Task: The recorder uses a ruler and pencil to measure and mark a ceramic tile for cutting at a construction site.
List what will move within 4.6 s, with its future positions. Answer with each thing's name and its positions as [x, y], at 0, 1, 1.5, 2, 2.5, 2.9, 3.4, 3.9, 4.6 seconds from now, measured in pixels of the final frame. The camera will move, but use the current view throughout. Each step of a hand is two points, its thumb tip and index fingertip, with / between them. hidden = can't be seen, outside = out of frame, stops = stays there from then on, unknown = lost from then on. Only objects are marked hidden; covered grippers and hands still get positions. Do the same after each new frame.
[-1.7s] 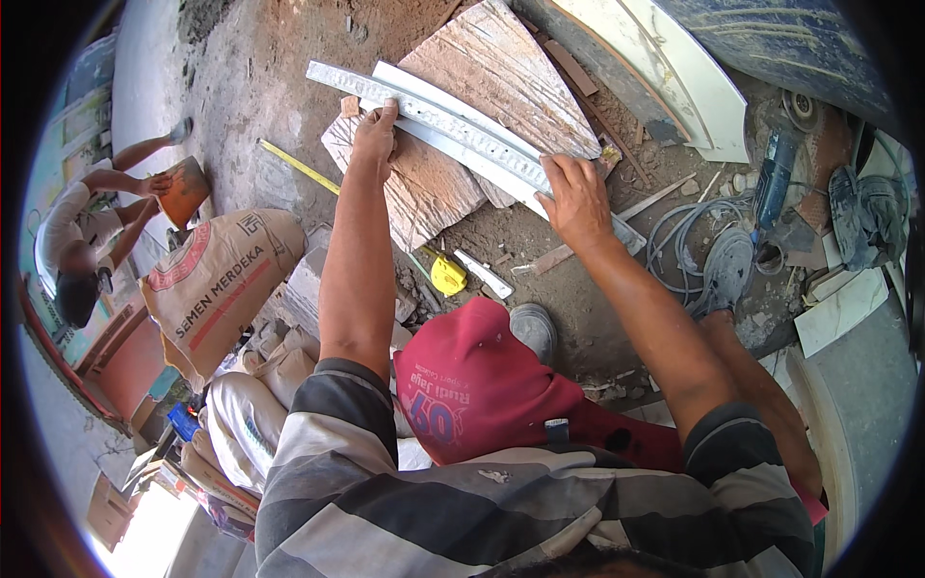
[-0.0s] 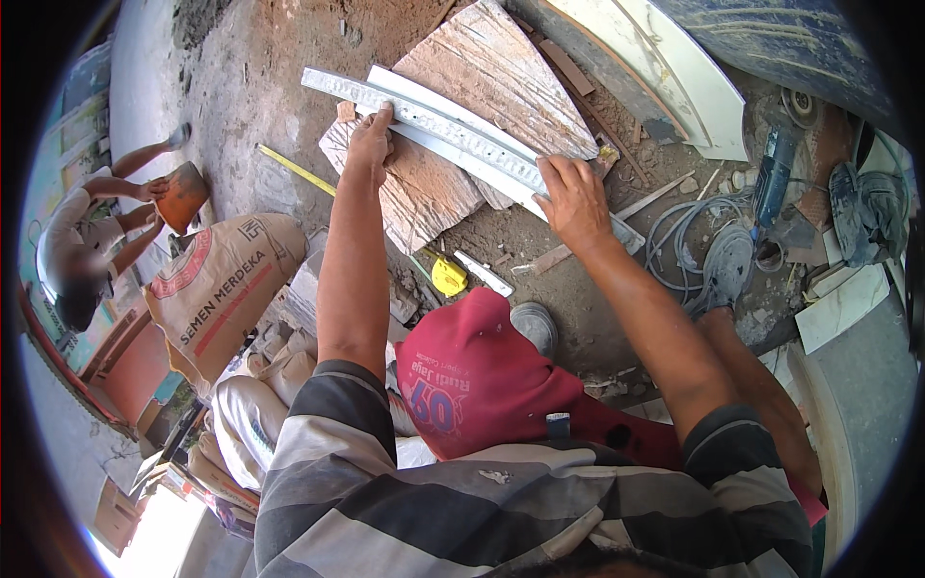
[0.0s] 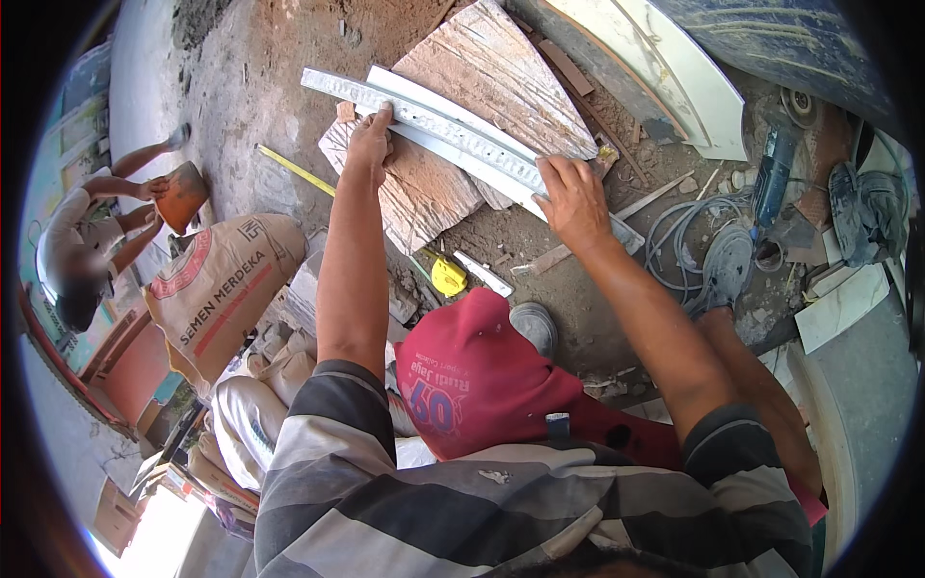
long silver metal ruler: [474, 142] [475, 143] [480, 141] [433, 139] [464, 139] [472, 140] [471, 143] [470, 141] [460, 140]
left hand: [387, 105]/[391, 121] [389, 102]/[393, 117] [387, 96]/[391, 111] [347, 91]/[380, 99] [372, 95]/[381, 117] [374, 98]/[377, 114] [374, 96]/[389, 117] stops
right hand: [538, 198]/[541, 159] [537, 199]/[542, 157] [549, 200]/[555, 164] [539, 211]/[540, 177] [543, 205]/[544, 168] [544, 203]/[547, 166] [545, 204]/[546, 167] [546, 207]/[546, 167] [561, 222]/[566, 182]

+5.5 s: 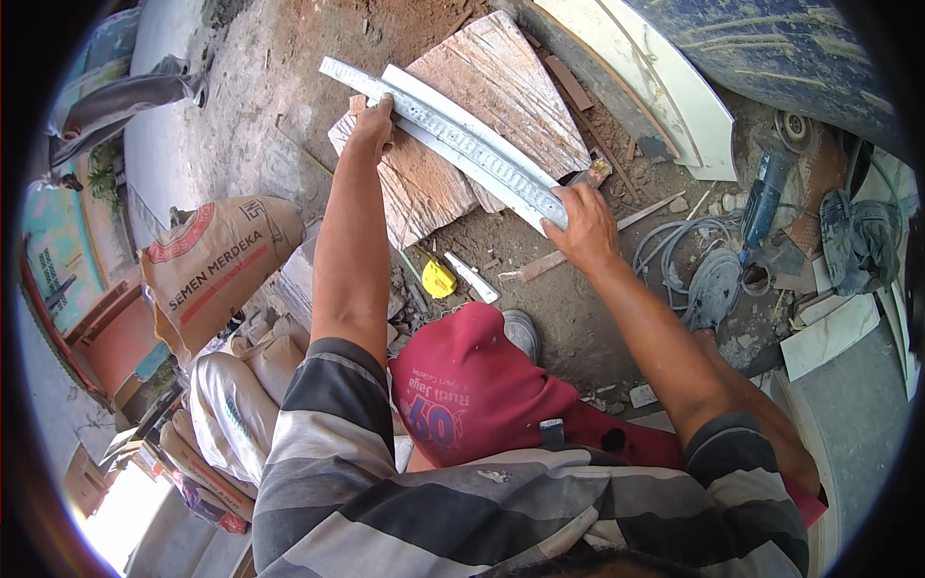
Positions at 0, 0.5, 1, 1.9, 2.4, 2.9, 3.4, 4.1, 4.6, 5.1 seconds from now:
right hand: [548, 223]/[558, 190] [554, 228]/[568, 194] [575, 232]/[587, 204] [574, 230]/[576, 206] stops

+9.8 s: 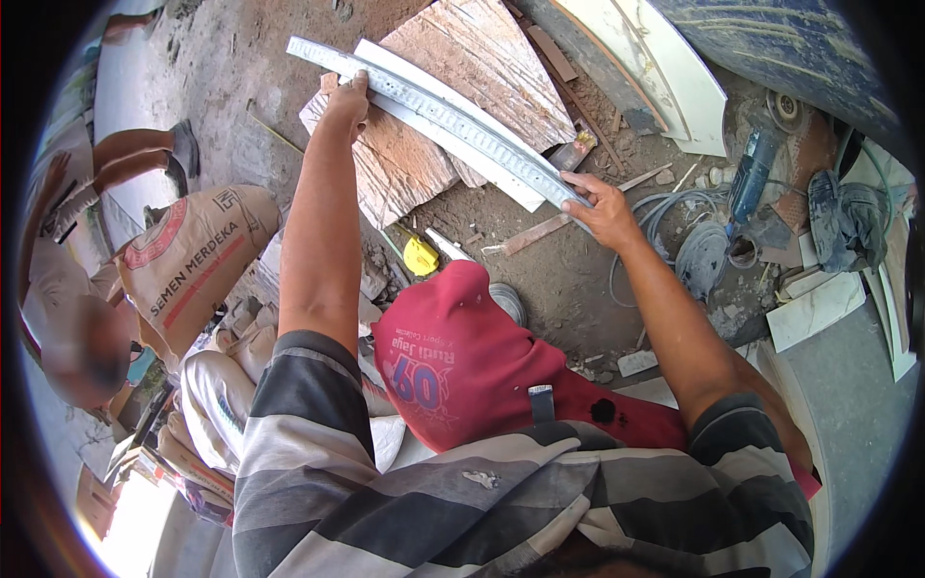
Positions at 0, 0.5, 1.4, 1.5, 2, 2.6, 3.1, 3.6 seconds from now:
long silver metal ruler: [445, 116] [445, 115] [456, 119] [454, 118] [451, 119] [443, 118] [451, 126] [394, 108]
short pencil: hidden hidden [572, 127] [556, 110] [500, 112] hidden hidden [571, 194]
left hand: [365, 70]/[369, 95] [362, 71]/[367, 96] [366, 71]/[369, 86] [363, 68]/[364, 87] [365, 68]/[364, 94] [362, 66]/[360, 89] [349, 72]/[344, 83] [297, 91]/[326, 71]
right hand: [563, 207]/[562, 179] [563, 206]/[562, 178] [559, 135]/[565, 118] [545, 118]/[549, 103] [492, 131]/[494, 116] [525, 189]/[530, 146] [527, 181]/[521, 161] [489, 175]/[489, 129]

